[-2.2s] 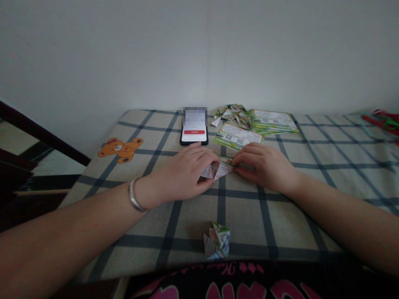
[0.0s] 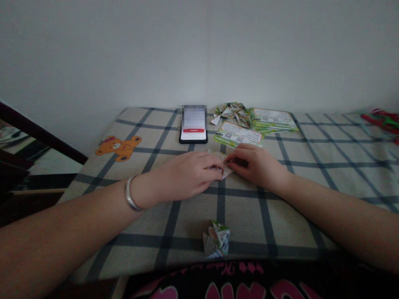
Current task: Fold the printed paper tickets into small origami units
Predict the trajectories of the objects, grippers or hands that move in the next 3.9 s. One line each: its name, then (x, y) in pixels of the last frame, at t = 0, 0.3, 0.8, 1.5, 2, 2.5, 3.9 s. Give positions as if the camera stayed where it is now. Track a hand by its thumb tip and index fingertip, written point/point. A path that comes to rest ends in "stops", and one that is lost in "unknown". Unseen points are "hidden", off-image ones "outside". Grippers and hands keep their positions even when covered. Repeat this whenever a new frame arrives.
right hand: (229, 164)/(227, 165) (230, 165)/(228, 167) (233, 168)/(234, 170) (234, 173)/(229, 172) (236, 180)/(228, 177) (237, 182)/(230, 179) (248, 174)/(245, 178)

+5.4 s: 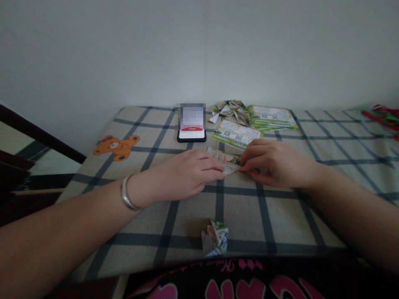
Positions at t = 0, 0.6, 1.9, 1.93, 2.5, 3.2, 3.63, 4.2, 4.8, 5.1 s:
left hand: (205, 179)/(223, 177) (207, 179)/(222, 178) (209, 160)/(211, 159) (209, 160)/(211, 158) (210, 161)/(213, 143) (207, 163)/(217, 152) (211, 175)/(218, 174) (210, 175)/(217, 175) (208, 174)/(221, 178) (208, 175)/(218, 178)
right hand: (250, 173)/(243, 175) (244, 168)/(240, 165) (235, 163)/(230, 156) (236, 162)/(231, 156) (237, 155)/(238, 153) (235, 161)/(230, 153) (237, 162)/(231, 154) (242, 173)/(231, 161) (236, 168)/(229, 168) (231, 161)/(232, 165)

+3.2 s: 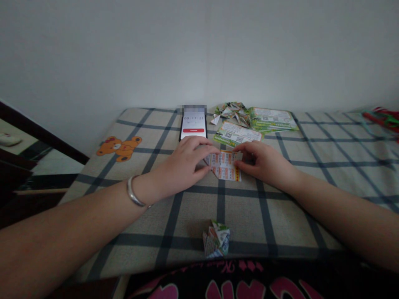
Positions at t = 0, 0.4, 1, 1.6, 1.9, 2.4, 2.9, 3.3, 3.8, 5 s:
left hand: (209, 165)/(219, 154) (213, 176)/(219, 176) (212, 176)/(219, 176) (210, 175)/(222, 179) (210, 176)/(220, 180) (211, 177)/(223, 179) (210, 178)/(223, 175) stops
right hand: (237, 163)/(231, 155) (239, 164)/(232, 156) (243, 175)/(233, 163) (237, 170)/(230, 170) (233, 162)/(233, 166) (230, 159)/(230, 162) (229, 160)/(226, 159) (233, 170)/(230, 166) (231, 168)/(225, 163) (231, 170)/(225, 165)

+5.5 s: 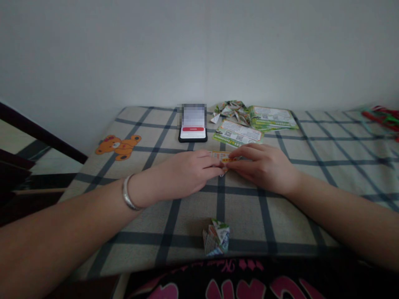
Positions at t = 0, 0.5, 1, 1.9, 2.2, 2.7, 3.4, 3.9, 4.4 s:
left hand: (210, 176)/(223, 172) (209, 177)/(224, 174) (208, 176)/(224, 173) (210, 177)/(222, 175) (210, 177)/(222, 176) (210, 177)/(223, 176) (212, 176)/(220, 178) (206, 173)/(219, 181) (207, 170)/(221, 175)
right hand: (234, 169)/(225, 165) (234, 168)/(224, 166) (235, 167)/(225, 165) (232, 177)/(226, 174) (234, 175)/(225, 175) (240, 169)/(233, 171) (247, 160)/(243, 164) (249, 159)/(244, 163) (246, 159)/(239, 156)

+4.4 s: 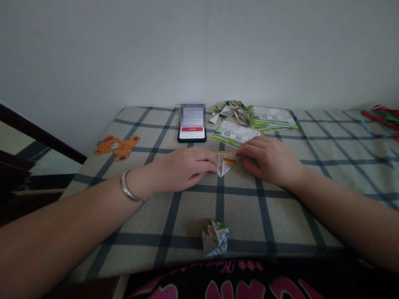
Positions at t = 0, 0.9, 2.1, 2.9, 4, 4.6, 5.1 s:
printed paper ticket with orange and white number grid: (224, 161) (225, 161) (225, 176) (219, 178) (220, 169) stops
left hand: (205, 171)/(220, 176) (210, 178)/(223, 176) (209, 175)/(220, 177) (210, 168)/(212, 166) (214, 177)/(220, 168) (213, 180)/(210, 169) (215, 176)/(208, 173)
right hand: (245, 159)/(238, 156) (238, 162)/(230, 152) (238, 175)/(225, 156) (233, 179)/(223, 173) (230, 177)/(236, 175) (230, 179)/(234, 175) (228, 179)/(224, 171)

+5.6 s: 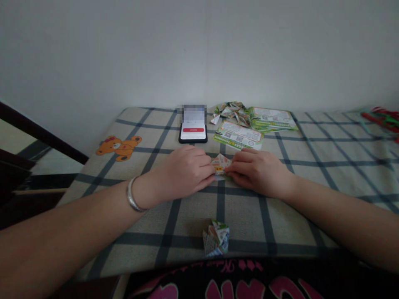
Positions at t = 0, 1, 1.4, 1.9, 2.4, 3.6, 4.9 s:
left hand: (216, 178)/(210, 173) (215, 169)/(214, 168) (213, 170)/(212, 168) (213, 171)/(217, 169) (213, 173)/(220, 171) (199, 166)/(199, 177) (215, 178)/(217, 156)
right hand: (230, 174)/(229, 174) (226, 169)/(232, 170) (226, 169)/(233, 169) (226, 169)/(229, 165) (229, 173)/(223, 175) (247, 168)/(243, 176) (233, 171)/(225, 163)

